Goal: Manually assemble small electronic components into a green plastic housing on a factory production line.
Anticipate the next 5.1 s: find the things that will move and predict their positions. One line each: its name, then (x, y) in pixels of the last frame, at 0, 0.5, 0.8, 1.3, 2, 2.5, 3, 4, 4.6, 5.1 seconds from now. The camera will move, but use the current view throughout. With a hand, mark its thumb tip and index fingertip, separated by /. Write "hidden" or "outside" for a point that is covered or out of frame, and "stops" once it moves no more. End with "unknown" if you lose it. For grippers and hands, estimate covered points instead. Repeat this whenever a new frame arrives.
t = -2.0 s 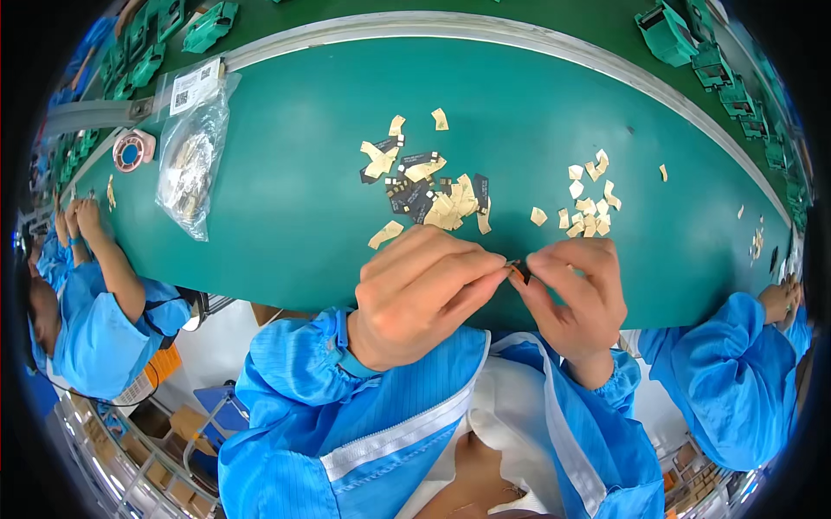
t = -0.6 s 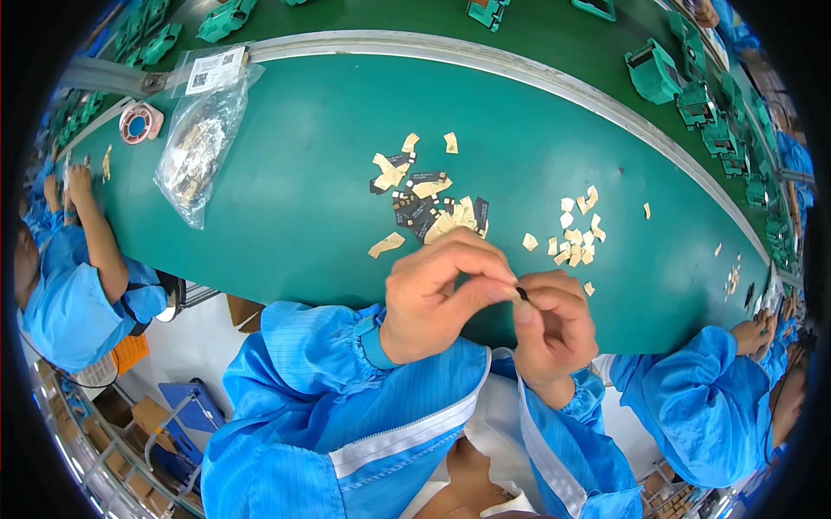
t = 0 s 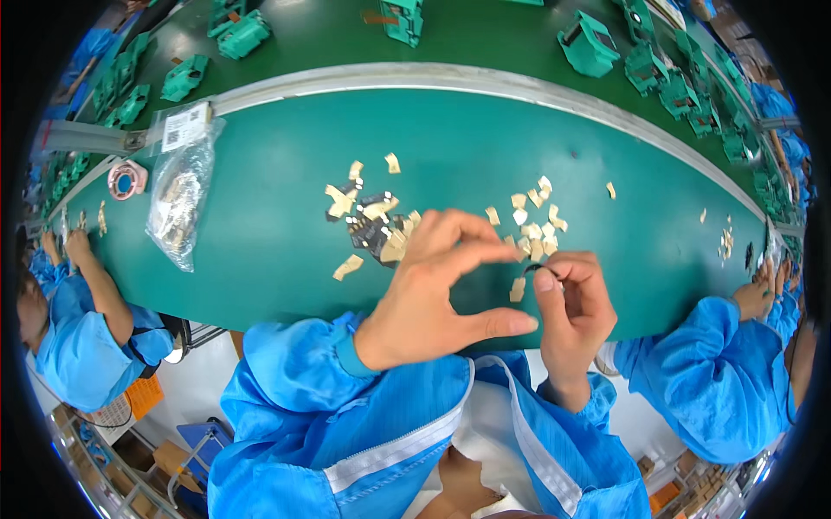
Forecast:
black adhesive flex antenna: (536, 269) (530, 264) (612, 253) (597, 219) (546, 172) (562, 187) (649, 260) (549, 238) (526, 220) (484, 172)
green plastic housing: (403, 19) (403, 19) (403, 19) (395, 11) (423, 231) (346, 98) (289, 32) stops
green plastic housing: hidden hidden hidden hidden hidden hidden hidden (454, 305) (431, 322) (435, 324)
left hand: (507, 296)/(508, 262) (502, 275)/(496, 266) (460, 199)/(404, 79) (407, 15)/outside (435, 285)/(388, 157) (346, 144)/(273, 54) unknown
right hand: (538, 277)/(548, 275) (531, 256)/(554, 235) (607, 252)/(606, 244) (548, 256)/(595, 206) (446, 286)/(551, 171) (511, 261)/(559, 188) (625, 276)/(653, 258) (473, 335)/(551, 241) (479, 312)/(536, 223) (465, 275)/(498, 181)

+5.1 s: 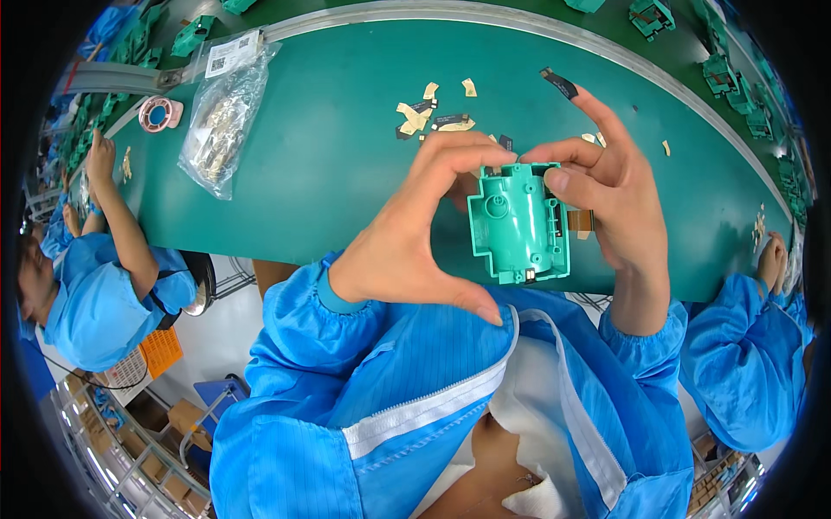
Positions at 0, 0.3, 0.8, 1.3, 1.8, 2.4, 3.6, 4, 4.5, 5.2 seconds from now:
black adhesive flex antenna: (560, 83) (512, 85) (536, 133) (557, 186) (541, 183) (541, 186) (533, 187) (530, 188) (522, 192) (499, 209)
green plastic housing: (519, 222) (508, 279) (468, 168) (467, 168) (461, 169) (454, 170) (452, 174) (450, 176) (456, 176) (455, 169)
left hand: (496, 304)/(504, 144) (482, 352)/(546, 199) (495, 239)/(430, 103) (497, 236)/(426, 101) unknown
right hand: (549, 171)/(567, 99) (515, 229)/(524, 96) (594, 187)/(587, 180) (546, 192)/(554, 186) (529, 195)/(535, 188) (523, 199)/(538, 191) (517, 206)/(536, 190) (527, 198)/(525, 190) (521, 196)/(514, 191) (501, 223)/(505, 204)

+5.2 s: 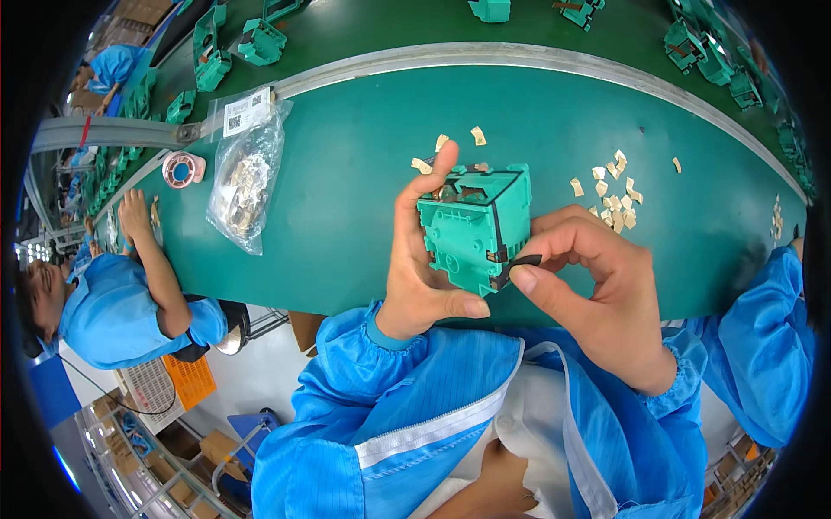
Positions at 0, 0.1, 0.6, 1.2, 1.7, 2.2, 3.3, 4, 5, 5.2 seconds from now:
black adhesive flex antenna: (519, 265) (515, 268) (513, 270) (504, 268) (507, 268) (509, 261) (493, 242) (498, 255) hidden hidden
green plastic housing: (475, 228) (477, 228) (483, 213) (479, 220) (487, 221) (475, 219) (477, 219) (480, 227) (283, 17) (305, 21)
left hand: (493, 318)/(436, 160) (486, 317)/(441, 160) (512, 283)/(442, 159) (498, 281)/(448, 167) (500, 281)/(454, 172) (504, 282)/(444, 173) (476, 257)/(461, 179) (483, 269)/(461, 180) (305, 17)/(266, 21) (314, 13)/(273, 11)
right hand: (522, 279)/(525, 260) (522, 276)/(527, 257) (522, 296)/(536, 249) (511, 270)/(529, 253) (518, 267)/(534, 254) (511, 270)/(532, 249) (519, 247)/(526, 227) (544, 216)/(535, 190) (591, 246)/(594, 224) (586, 237)/(587, 222)

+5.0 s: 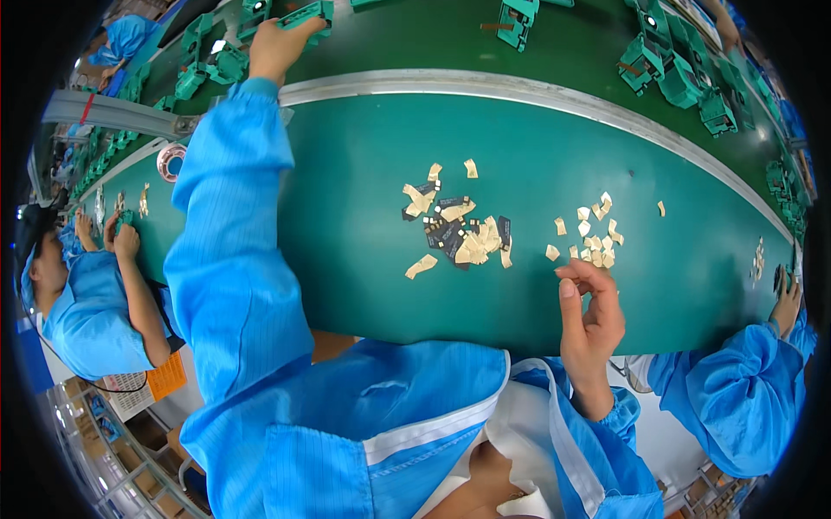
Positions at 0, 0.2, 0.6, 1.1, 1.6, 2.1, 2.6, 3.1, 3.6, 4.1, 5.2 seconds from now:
green plastic housing: (306, 18) (327, 26) (326, 56) stops
black adhesive flex antenna: (504, 231) (504, 231) (509, 230) (523, 279) (536, 307) (536, 308) (536, 308) (544, 308) (551, 308) stops
left hand: (328, 22)/(289, 17) (337, 19)/(297, 9) (435, 368)/(412, 322) (508, 301)/(511, 269) (504, 306)/(518, 289) (506, 320)/(518, 294) (506, 319)/(520, 301) (512, 316)/(527, 300) (519, 319)/(536, 300) (523, 323)/(541, 299) (526, 316)/(542, 298)
right hand: (570, 285)/(576, 265) (566, 276)/(569, 262) (514, 234)/(518, 214) (534, 291)/(537, 277) (546, 315)/(548, 298) (532, 316)/(539, 311) (532, 319)/(541, 304) (534, 319)/(545, 310) (539, 315)/(556, 306) stops

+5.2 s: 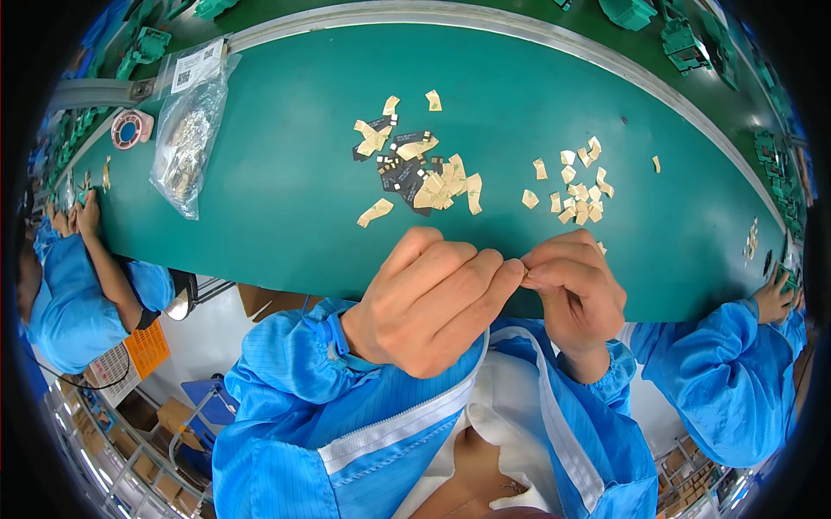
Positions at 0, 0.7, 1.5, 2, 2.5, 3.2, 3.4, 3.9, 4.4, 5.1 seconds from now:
black adhesive flex antenna: (525, 272) (527, 267) (524, 269) (500, 255) (499, 256) (511, 277) (512, 280) (493, 297) (498, 286) (507, 307)
left hand: (489, 277)/(508, 259) (490, 283)/(511, 258) (483, 283)/(500, 264) (465, 255)/(482, 239) (467, 253)/(485, 236) (482, 272)/(489, 255) (482, 271)/(493, 262) (467, 303)/(478, 279) (492, 298)/(494, 268) (505, 329)/(483, 301)
right hand: (514, 274)/(533, 264) (525, 263)/(539, 260) (527, 267)/(529, 263) (581, 240)/(591, 239) (549, 257)/(573, 244) (502, 278)/(514, 275) (507, 290)/(533, 299) (501, 297)/(515, 285) (501, 291)/(513, 277) (494, 301)/(508, 294)

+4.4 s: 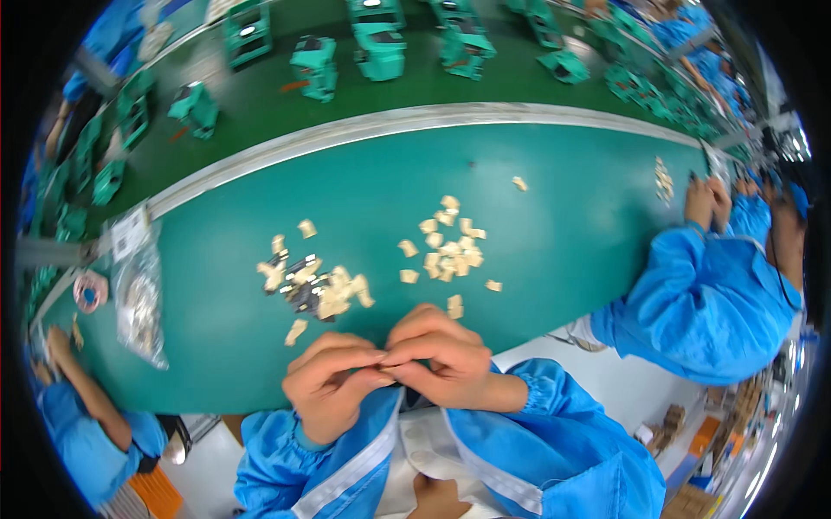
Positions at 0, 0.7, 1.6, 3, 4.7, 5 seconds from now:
black adhesive flex antenna: (383, 362) (393, 375) (390, 373) (356, 380) (377, 371) (382, 371)
left hand: (387, 371)/(375, 350) (399, 391)/(370, 377) (400, 391)/(371, 374) (350, 385)/(343, 382) (379, 374)/(361, 361) (378, 374)/(365, 360)

